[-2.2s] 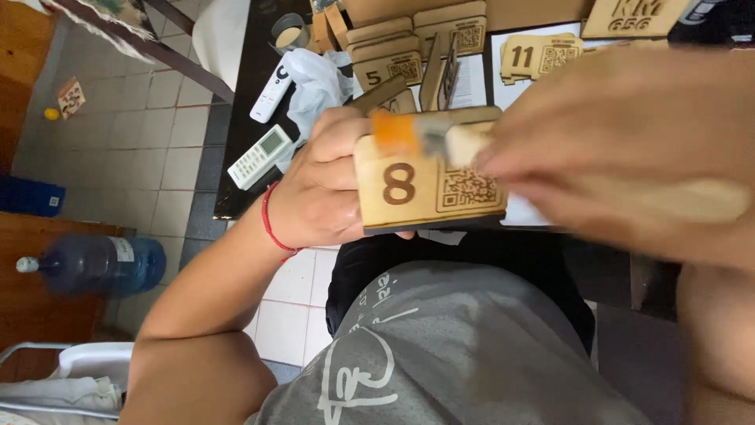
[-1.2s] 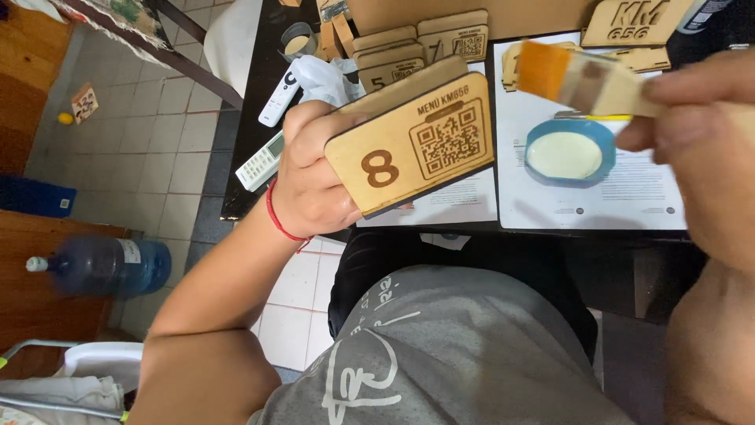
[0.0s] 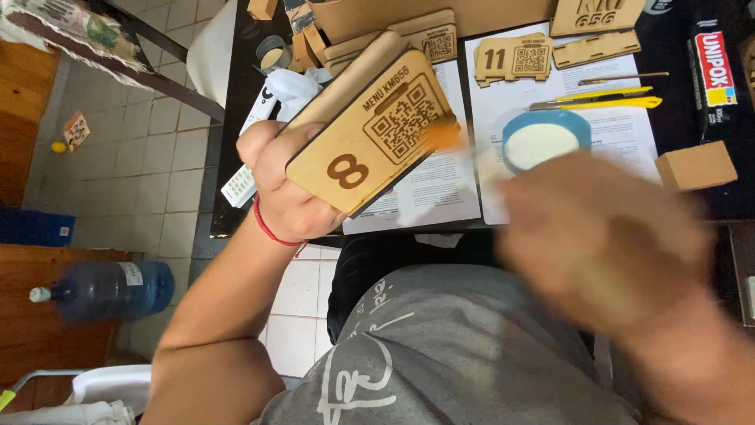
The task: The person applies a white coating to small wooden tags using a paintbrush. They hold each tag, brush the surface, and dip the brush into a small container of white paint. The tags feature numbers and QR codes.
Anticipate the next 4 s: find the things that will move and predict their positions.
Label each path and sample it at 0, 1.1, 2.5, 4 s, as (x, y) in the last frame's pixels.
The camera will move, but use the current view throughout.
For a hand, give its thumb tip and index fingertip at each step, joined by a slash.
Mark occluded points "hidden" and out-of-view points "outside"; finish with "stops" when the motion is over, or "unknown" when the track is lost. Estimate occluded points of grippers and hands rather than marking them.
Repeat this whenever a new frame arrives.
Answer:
wooden number 8 stand with QR code and KM 656 lettering: (373, 130) (306, 134) (401, 147) (400, 127)
flat paintbrush with orange bristles and wooden handle: (501, 177) (640, 166) (655, 169) (461, 150)
left hand: (360, 188)/(355, 178) (334, 212)/(282, 170) (394, 197)/(387, 178) (401, 228)/(312, 99)
right hand: (519, 230)/(525, 197) (648, 186)/(647, 168) (653, 181)/(658, 169) (417, 192)/(454, 184)

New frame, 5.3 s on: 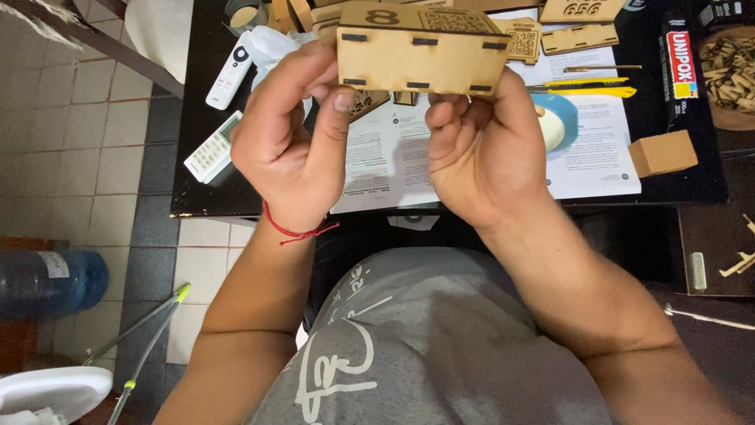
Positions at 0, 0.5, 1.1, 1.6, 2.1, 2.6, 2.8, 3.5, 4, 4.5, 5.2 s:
wooden number 8 stand with QR code and KM 656 lettering: (422, 47) (402, 61) (390, 42) (417, 58) (312, 48) (343, 53) (369, 73) (375, 42) (424, 45) (430, 39) (438, 36)
flat paintbrush with orange bristles and wooden handle: (525, 106) (502, 112) (475, 118) (478, 120) (458, 150) (494, 80) (480, 69) (639, 111) (575, 115) (609, 100) (597, 117)
left hand: (344, 89)/(324, 55) (320, 74)/(310, 43) (432, 97)/outside (421, 159)/outside (286, 140)/(380, 44) (312, 136)/(391, 51) (340, 153)/(390, 39) (331, 72)/(433, 41) (386, 50)/(460, 36) (397, 47)/(471, 38) (398, 52)/(481, 51)
right hand: (487, 68)/(454, 67) (453, 82)/(418, 85) (433, 94)/(424, 113) (435, 124)/(467, 126) (389, 205)/(414, 196) (394, 142)/(455, 118) (393, 175)/(455, 110) (652, 122)/(617, 91) (569, 120)/(567, 114) (610, 88)/(610, 86) (597, 109)/(594, 114)

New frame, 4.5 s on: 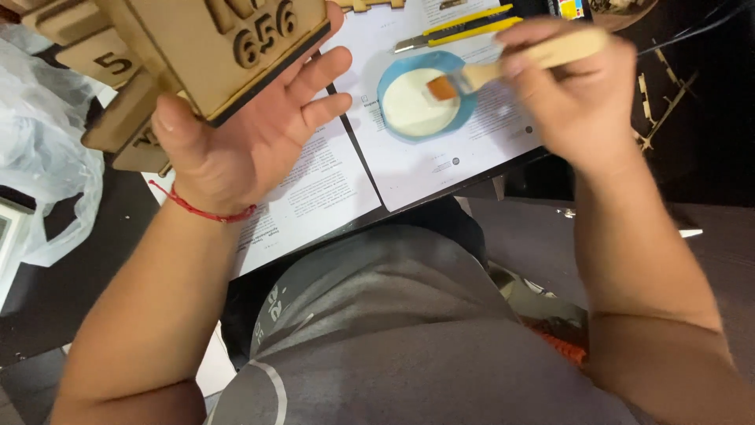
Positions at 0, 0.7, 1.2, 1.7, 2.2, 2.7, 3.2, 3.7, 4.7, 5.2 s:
wooden number 8 stand with QR code and KM 656 lettering: (230, 45) (244, 36) (263, 17) (263, 23) (261, 27) (262, 35) (258, 30) (274, 51) (272, 49) (267, 60)
flat paintbrush with orange bristles and wooden handle: (507, 68) (496, 90) (547, 53) (332, 100) (308, 138) (294, 146) (293, 177) (405, 43) (419, 130) (437, 75)
left hand: (164, 109)/(302, 8) (175, 109)/(325, 28) (185, 100)/(332, 31) (195, 101)/(334, 49) (200, 113)/(299, 80) (206, 123)/(308, 79) (198, 126)/(296, 48) (209, 139)/(315, 45) (210, 140)/(315, 54) (185, 146)/(319, 42)
right hand: (507, 54)/(504, 47) (495, 81)/(492, 84) (579, 66)/(577, 38) (340, 163)/(343, 135) (324, 181)/(320, 166) (305, 206)/(299, 172) (307, 212)/(294, 186) (428, 61)/(417, 40) (432, 126)/(422, 108) (459, 111)/(450, 97)

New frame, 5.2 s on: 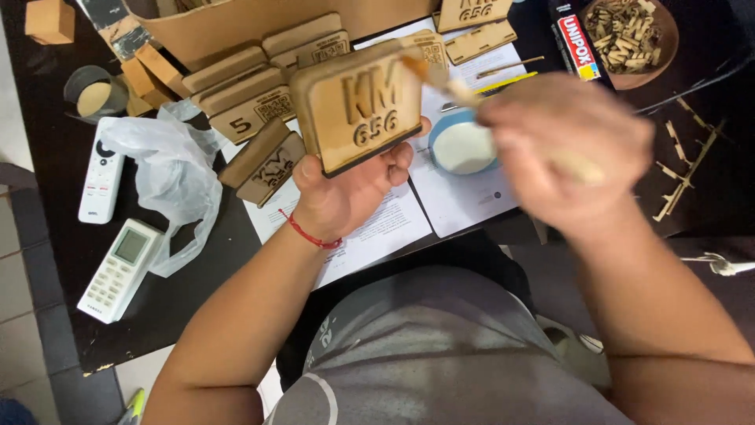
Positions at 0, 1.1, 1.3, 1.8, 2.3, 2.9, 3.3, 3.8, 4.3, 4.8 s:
wooden number 8 stand with QR code and KM 656 lettering: (361, 109) (362, 102) (381, 109) (370, 102) (375, 101) (376, 106) (380, 111) (380, 109) (386, 110) (390, 115)
flat paintbrush with orange bristles and wooden handle: (481, 106) (513, 121) (501, 135) (557, 111) (499, 110) (468, 165) (533, 64) (511, 165) (478, 190) (481, 154)
left hand: (310, 161)/(392, 98) (311, 137)/(408, 110) (336, 139)/(420, 119) (326, 134)/(416, 111) (322, 135)/(413, 111) (317, 137)/(414, 121) (323, 135)/(417, 123) (319, 137)/(418, 124) (331, 145)/(413, 114) (337, 154)/(409, 115)
right hand: (498, 128)/(491, 121) (502, 135)/(499, 127) (488, 139)/(490, 137) (576, 91)/(563, 101) (522, 110)/(507, 104) (477, 184)/(471, 167) (542, 55)/(529, 57) (507, 177)/(497, 166) (481, 218)/(472, 198) (491, 177)/(483, 158)

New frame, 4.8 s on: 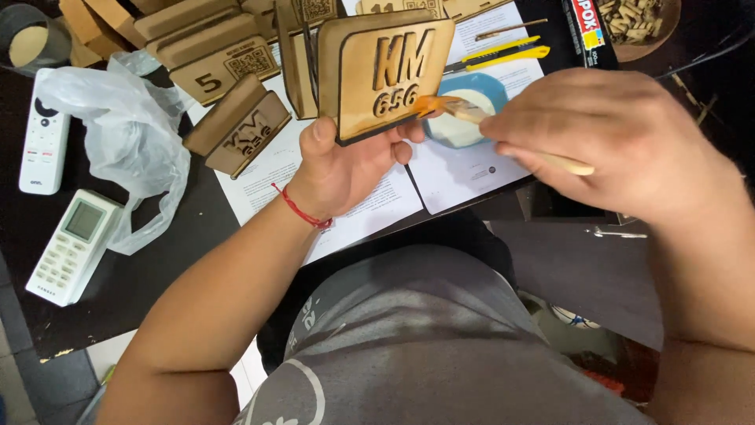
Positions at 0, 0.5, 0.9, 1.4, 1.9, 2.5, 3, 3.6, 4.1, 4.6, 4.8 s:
wooden number 8 stand with QR code and KM 656 lettering: (385, 76) (387, 79) (381, 75) (376, 73) (383, 75) (384, 76) (375, 71) (382, 71) (391, 74) (391, 66) (387, 60)
flat paintbrush with orange bristles and wooden handle: (490, 123) (427, 192) (538, 114) (469, 136) (456, 137) (481, 132) (515, 119) (507, 109) (488, 129) (556, 83) (558, 70)
left hand: (324, 119)/(405, 77) (341, 136)/(410, 79) (335, 132)/(402, 74) (330, 131)/(403, 76) (338, 133)/(406, 82) (338, 134)/(407, 84) (327, 127)/(402, 72) (349, 110)/(401, 63) (360, 110)/(399, 69) (354, 106)/(414, 71) (348, 105)/(413, 78)
right hand: (499, 150)/(492, 128) (441, 214)/(438, 202) (546, 124)/(535, 116) (477, 156)/(471, 145) (467, 159)/(463, 145) (500, 147)/(489, 130) (529, 94)/(521, 104) (499, 120)/(494, 109) (486, 135)/(472, 129) (580, 66)/(564, 71) (596, 53)/(572, 56)

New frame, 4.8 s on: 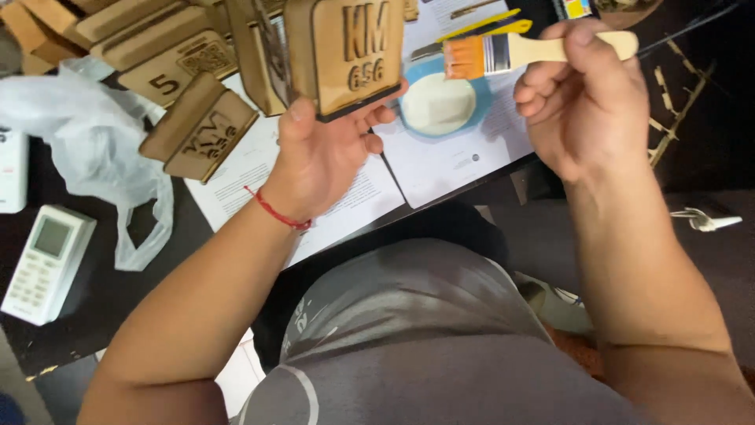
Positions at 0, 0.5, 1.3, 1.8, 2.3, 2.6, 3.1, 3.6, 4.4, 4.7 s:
wooden number 8 stand with QR code and KM 656 lettering: (344, 53) (342, 59) (329, 56) (328, 55) (331, 51) (333, 51) (328, 54) (338, 57) (347, 58) (339, 55)
flat paintbrush with orange bristles and wooden handle: (533, 51) (547, 29) (459, 55) (446, 93) (437, 90) (408, 96) (474, 93) (451, 130) (446, 136) (490, 102)
left hand: (302, 106)/(379, 69) (297, 103)/(374, 61) (285, 95)/(373, 66) (278, 90)/(368, 63) (277, 94)/(366, 80) (278, 95)/(360, 72) (318, 101)/(320, 46) (332, 100)/(319, 41) (339, 105)/(326, 46) (296, 106)/(351, 64)
right hand: (573, 31)/(548, 35) (597, 14)/(555, 53) (501, 50)/(488, 35) (448, 117)/(452, 94) (443, 106)/(436, 102) (425, 109)/(415, 110) (478, 122)/(461, 102) (447, 143)/(449, 142) (458, 172)/(449, 154) (488, 129)/(482, 115)

